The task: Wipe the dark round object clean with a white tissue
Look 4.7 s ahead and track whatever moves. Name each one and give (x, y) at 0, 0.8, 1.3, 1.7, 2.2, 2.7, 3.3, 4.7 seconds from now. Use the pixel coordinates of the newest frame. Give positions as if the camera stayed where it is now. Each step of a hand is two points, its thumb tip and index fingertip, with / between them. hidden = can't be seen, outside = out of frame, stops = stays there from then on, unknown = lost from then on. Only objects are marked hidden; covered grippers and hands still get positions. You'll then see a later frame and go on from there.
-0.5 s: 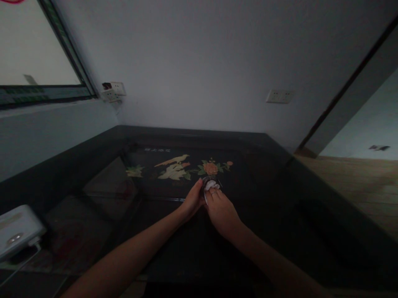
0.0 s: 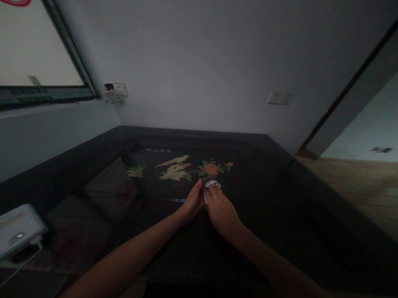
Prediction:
white tissue: (211, 185) (212, 184) (211, 184) (212, 187) (211, 189) (213, 187) (212, 185) (211, 194)
right hand: (210, 200)/(204, 189) (209, 199)/(204, 187) (208, 200)/(203, 189) (206, 200)/(202, 194) (209, 198)/(203, 190) (208, 201)/(205, 194) (211, 198)/(206, 188) (206, 193)/(205, 195)

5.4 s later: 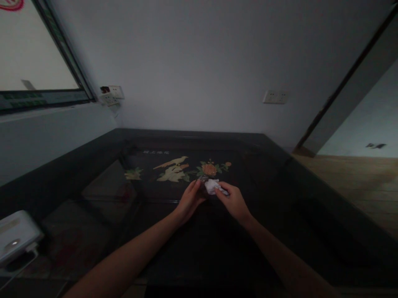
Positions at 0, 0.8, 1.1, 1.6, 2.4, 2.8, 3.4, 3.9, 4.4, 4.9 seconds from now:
dark round glass cup: (205, 187) (206, 189) (205, 191) (205, 192) (207, 190) (208, 192) (200, 185) (204, 189) (216, 182) (212, 185)
white tissue: (213, 187) (222, 185) (220, 191) (221, 191) (220, 190) (221, 191) (199, 173) (201, 174) (199, 179) (197, 178)
left hand: (201, 181)/(204, 181) (198, 184)/(211, 183) (194, 178)/(211, 187) (195, 180)/(211, 187) (196, 181)/(210, 186) (198, 181)/(211, 188) (190, 177)/(204, 180) (200, 188)/(204, 182) (202, 182)/(202, 177) (201, 181)/(197, 171)
right hand: (215, 189)/(211, 189) (222, 181)/(220, 181) (218, 184)/(217, 184) (222, 183)/(219, 182) (225, 179)/(225, 178) (227, 177)/(223, 176) (200, 204)/(207, 186) (202, 203)/(208, 184) (225, 187)/(213, 180) (220, 184)/(211, 186)

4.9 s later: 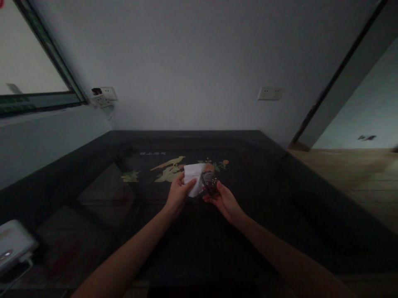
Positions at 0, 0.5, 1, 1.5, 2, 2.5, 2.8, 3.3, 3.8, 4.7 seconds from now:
dark round glass cup: (210, 184) (207, 186) (207, 191) (201, 199) (204, 201) (198, 199) (209, 194) (207, 192) (202, 196) (206, 193)
white tissue: (194, 177) (192, 182) (202, 185) (200, 190) (203, 191) (196, 184) (204, 188) (201, 186) (199, 181) (198, 185)
left hand: (198, 180)/(194, 170) (197, 181)/(197, 176) (203, 190)/(208, 176) (197, 182)/(206, 182) (199, 186)/(206, 181) (193, 180)/(202, 181) (200, 189)/(205, 181) (198, 185)/(202, 177) (192, 179)/(200, 180) (195, 183)/(201, 177)
right hand: (217, 182)/(209, 185) (212, 185)/(206, 186) (212, 186)/(205, 188) (204, 192)/(198, 196) (207, 192)/(201, 193) (198, 204)/(199, 187) (201, 199)/(205, 185) (200, 200)/(206, 185) (197, 209)/(202, 186) (200, 204)/(207, 182)

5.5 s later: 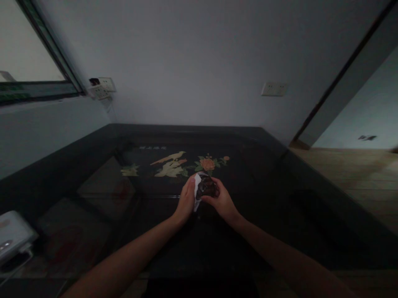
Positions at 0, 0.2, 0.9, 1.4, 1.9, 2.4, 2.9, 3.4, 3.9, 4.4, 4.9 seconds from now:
dark round glass cup: (208, 188) (206, 190) (215, 181) (205, 192) (206, 191) (212, 186) (208, 189) (209, 189) (210, 187) (208, 189) (206, 193)
right hand: (201, 198)/(208, 180) (198, 202)/(206, 180) (206, 191)/(213, 174) (197, 206)/(203, 181) (197, 206)/(205, 180) (201, 198)/(209, 177) (200, 203)/(206, 179) (199, 203)/(208, 181) (200, 201)/(208, 180) (199, 203)/(207, 179) (198, 211)/(204, 182)

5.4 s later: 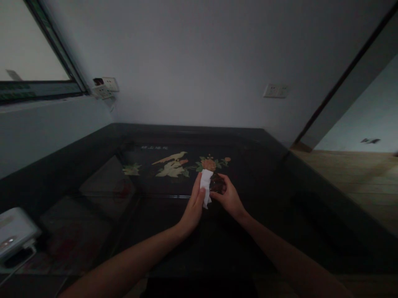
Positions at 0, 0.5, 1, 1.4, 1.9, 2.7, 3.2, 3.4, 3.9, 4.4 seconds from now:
dark round glass cup: (217, 184) (208, 191) (212, 188) (214, 186) (213, 187) (210, 189) (210, 190) (208, 191) (214, 183) (216, 184)
white tissue: (206, 185) (201, 178) (200, 181) (202, 183) (201, 182) (198, 177) (200, 177) (203, 175) (203, 177) (203, 181)
left hand: (203, 186)/(202, 174) (196, 177)/(203, 178) (198, 180)/(201, 173) (201, 184)/(199, 174) (199, 183)/(199, 173) (196, 178)/(197, 171) (196, 177)/(200, 170) (196, 176)/(203, 174) (203, 177)/(206, 172) (202, 179)/(202, 173)
right hand: (207, 192)/(215, 176) (200, 207)/(206, 181) (202, 201)/(210, 179) (203, 197)/(212, 179) (203, 199)/(211, 179) (201, 201)/(210, 180) (201, 204)/(209, 181) (200, 205)/(207, 182) (207, 193)/(216, 175) (205, 197)/(212, 176)

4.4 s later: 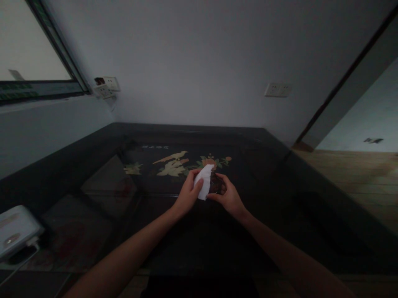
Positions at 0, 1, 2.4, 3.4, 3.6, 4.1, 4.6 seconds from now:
dark round glass cup: (217, 184) (212, 184) (210, 189) (212, 187) (208, 192) (215, 186) (211, 188)
left hand: (203, 178)/(203, 172) (195, 173)/(200, 170) (197, 179)/(204, 175) (199, 182)/(202, 174) (197, 176)/(203, 177) (201, 185)/(201, 174) (197, 178)/(203, 172)
right hand: (206, 197)/(213, 176) (205, 197)/(213, 175) (201, 202)/(208, 179) (202, 200)/(211, 178) (199, 208)/(206, 181) (205, 195)/(212, 177) (203, 201)/(209, 178)

